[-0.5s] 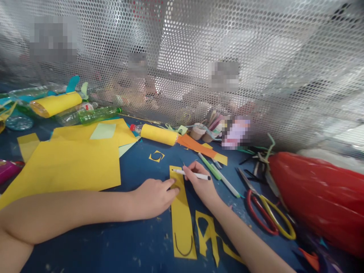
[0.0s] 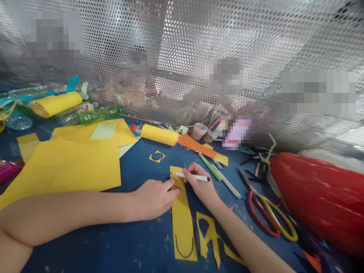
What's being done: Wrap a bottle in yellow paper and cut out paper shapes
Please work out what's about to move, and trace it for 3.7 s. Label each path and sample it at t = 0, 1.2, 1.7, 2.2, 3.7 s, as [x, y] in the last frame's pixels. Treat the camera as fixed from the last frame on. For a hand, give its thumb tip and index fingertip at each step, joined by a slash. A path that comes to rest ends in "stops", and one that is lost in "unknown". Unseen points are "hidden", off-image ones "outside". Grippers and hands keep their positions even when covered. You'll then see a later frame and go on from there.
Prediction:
white marker with black cap: [192, 177] [200, 175] [202, 175] [204, 171] [177, 175]
left hand: [173, 198]/[178, 191] [173, 199]/[178, 190] [173, 198]/[178, 191] [173, 198]/[178, 190] [160, 149]/[165, 152]
right hand: [183, 169]/[189, 176] [193, 168]/[199, 175] [197, 168]/[203, 175] [199, 162]/[201, 171] [182, 170]/[181, 176]

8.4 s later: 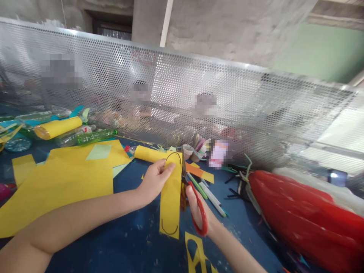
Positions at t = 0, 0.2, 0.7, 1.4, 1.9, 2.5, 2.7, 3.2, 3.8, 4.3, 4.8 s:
yellow paper strip with drawn curves: [171, 195] [171, 194] [172, 193] [168, 187] [167, 186] [163, 181] [161, 179] [172, 163] [173, 155] [153, 165] [146, 172]
scissors with red and yellow handles: [190, 191] [190, 191] [190, 190] [191, 189] [191, 189] [192, 187] [194, 186] [196, 185] [198, 189] [188, 196] [185, 198]
left hand: [176, 164]/[171, 173] [177, 165]/[172, 172] [175, 164]/[166, 173] [172, 159]/[166, 171] [171, 159]/[165, 171] [170, 156]/[166, 168] [170, 156]/[167, 166] [183, 176]/[177, 191] [179, 172]/[175, 155] [176, 167]/[178, 159] [171, 160]/[172, 158]
right hand: [185, 184]/[182, 199] [184, 185]/[183, 199] [185, 185]/[185, 198] [185, 184]/[189, 197] [185, 182]/[189, 197] [185, 182]/[192, 199] [186, 181]/[193, 197] [187, 179]/[195, 195] [199, 183]/[189, 198] [192, 184]/[180, 204] [182, 190]/[179, 207]

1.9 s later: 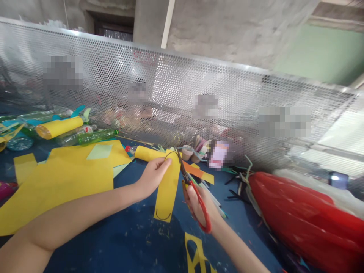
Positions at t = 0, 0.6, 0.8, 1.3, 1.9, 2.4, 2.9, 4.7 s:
yellow paper strip with drawn curves: [167, 187] [163, 181] [162, 179] [172, 163] [174, 156] [153, 165] [146, 172] [160, 166]
scissors with red and yellow handles: [191, 190] [192, 187] [194, 187] [196, 185] [198, 189] [188, 196] [185, 198] hidden
left hand: [172, 159]/[165, 171] [171, 157]/[166, 168] [171, 156]/[167, 166] [183, 176]/[177, 191] [180, 173]/[176, 155] [177, 167]/[178, 159] [171, 160]/[173, 158] [176, 167]/[178, 171]
right hand: [185, 183]/[189, 198] [185, 182]/[192, 199] [186, 181]/[193, 198] [188, 180]/[195, 195] [199, 183]/[189, 199] [192, 184]/[180, 204] [182, 190]/[178, 207] unknown

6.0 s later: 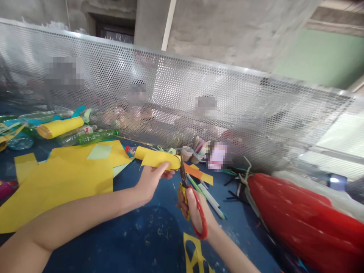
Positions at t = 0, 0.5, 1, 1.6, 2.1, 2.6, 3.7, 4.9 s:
yellow paper strip with drawn curves: [160, 160] [159, 157] [158, 153] [160, 153] [159, 153] [161, 154] [166, 159] [165, 185]
left hand: [171, 162]/[172, 164] [168, 160]/[169, 164] [167, 157]/[170, 165] [166, 156]/[168, 162] [168, 152]/[168, 159] [170, 158]/[170, 164] [176, 167]/[175, 165] [177, 162]/[175, 168]

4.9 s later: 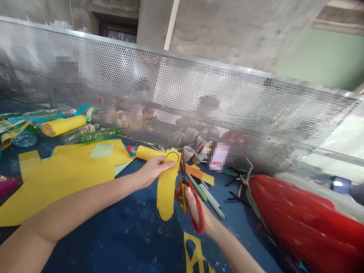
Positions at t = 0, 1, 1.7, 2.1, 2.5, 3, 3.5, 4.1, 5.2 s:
yellow paper strip with drawn curves: [167, 184] [169, 188] [170, 190] [169, 190] [173, 188] [175, 191] [173, 186] [165, 178] [171, 158]

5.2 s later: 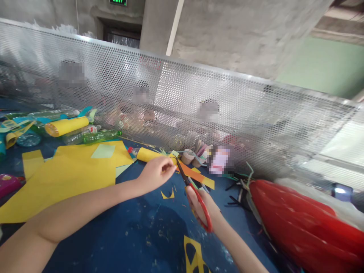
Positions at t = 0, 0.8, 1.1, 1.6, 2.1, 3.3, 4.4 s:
yellow paper strip with drawn curves: [172, 161] [156, 155] [152, 157] [154, 159] [155, 161] [157, 159] [159, 151]
scissors with red and yellow handles: [191, 188] [187, 196] [186, 196] [186, 197] [188, 195] [190, 194] [191, 192]
left hand: [177, 167]/[172, 171] [169, 154]/[169, 161] [169, 155]/[166, 148] [173, 161]/[171, 162] [176, 164]/[175, 167] [173, 162]/[173, 165] [173, 158]/[173, 164]
right hand: [184, 185]/[192, 203] [184, 190]/[183, 207] [187, 191]/[181, 209] [186, 192]/[173, 202] [189, 191]/[176, 201] [188, 187]/[187, 205] [188, 187]/[188, 204]

